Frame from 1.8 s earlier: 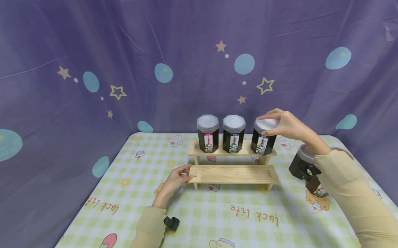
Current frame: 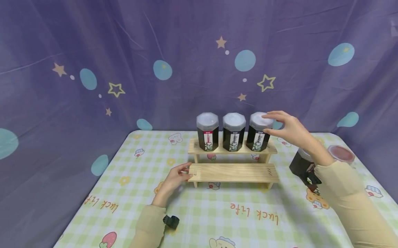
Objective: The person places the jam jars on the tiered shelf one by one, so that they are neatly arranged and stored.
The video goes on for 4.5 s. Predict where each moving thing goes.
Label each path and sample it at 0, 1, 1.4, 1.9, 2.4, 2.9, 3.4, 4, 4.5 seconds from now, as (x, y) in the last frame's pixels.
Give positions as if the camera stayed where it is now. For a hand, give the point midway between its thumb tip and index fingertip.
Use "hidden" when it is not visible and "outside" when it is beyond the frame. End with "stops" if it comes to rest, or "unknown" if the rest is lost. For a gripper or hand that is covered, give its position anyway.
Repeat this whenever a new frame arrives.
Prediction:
amber jam jar with white lid: (318, 183) (318, 183) (318, 183) (318, 183) (318, 183) (318, 183) (318, 183) (325, 177) (325, 177)
right hand: (258, 124) (284, 153) (299, 160) (314, 164) (325, 169) (328, 171) (327, 169) (325, 169) (324, 168)

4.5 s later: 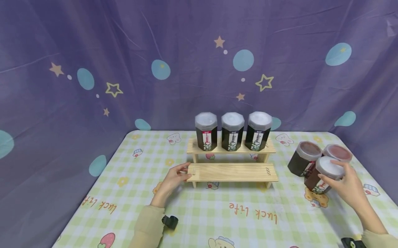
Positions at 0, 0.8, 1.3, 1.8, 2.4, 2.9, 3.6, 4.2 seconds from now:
amber jam jar with white lid: (323, 176) (316, 173) (296, 165) (271, 161) (252, 159) (236, 159) (217, 159) (208, 160)
right hand: (322, 167) (314, 162) (294, 154) (267, 150) (246, 149) (229, 149) (210, 151) (201, 153)

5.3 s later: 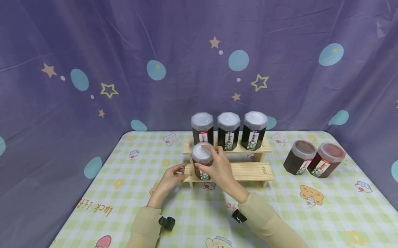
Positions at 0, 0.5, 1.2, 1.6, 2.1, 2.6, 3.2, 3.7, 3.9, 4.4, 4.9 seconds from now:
right hand: (195, 155) (199, 157) (215, 160) (226, 163) (243, 161) (265, 157) (280, 153) (289, 149) (290, 148) stops

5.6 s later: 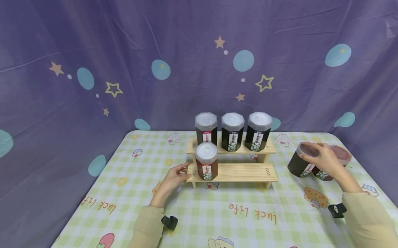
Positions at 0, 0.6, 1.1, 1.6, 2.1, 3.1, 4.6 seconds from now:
dark brown jam jar with brownish lid: (303, 160) (303, 162) (301, 162) (298, 161) (288, 161) (257, 162) (236, 160)
right hand: (296, 149) (294, 152) (295, 152) (293, 149) (281, 150) (249, 151) (224, 152)

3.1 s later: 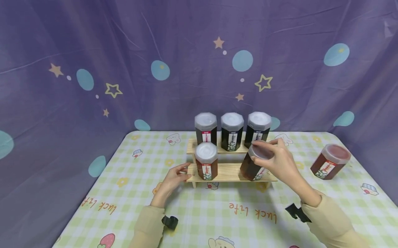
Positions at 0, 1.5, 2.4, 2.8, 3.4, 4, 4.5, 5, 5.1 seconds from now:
dark brown jam jar with brownish lid: (257, 161) (235, 160) stops
right hand: (249, 151) (224, 152) (221, 151) (222, 151) (229, 155) (247, 158) (268, 157) (283, 157) (285, 158)

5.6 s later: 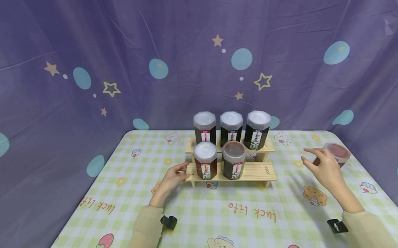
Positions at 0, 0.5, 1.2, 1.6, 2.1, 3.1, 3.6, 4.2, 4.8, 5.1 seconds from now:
red jam jar with reddish lid: (331, 160) (331, 160) (328, 161) (328, 161) (328, 161) (328, 161) (328, 161) (322, 160) (314, 159) (308, 160)
right hand: (299, 154) (314, 151) (324, 151) (326, 150) (326, 149) (326, 150) (326, 151) (320, 148) (311, 148) (305, 148)

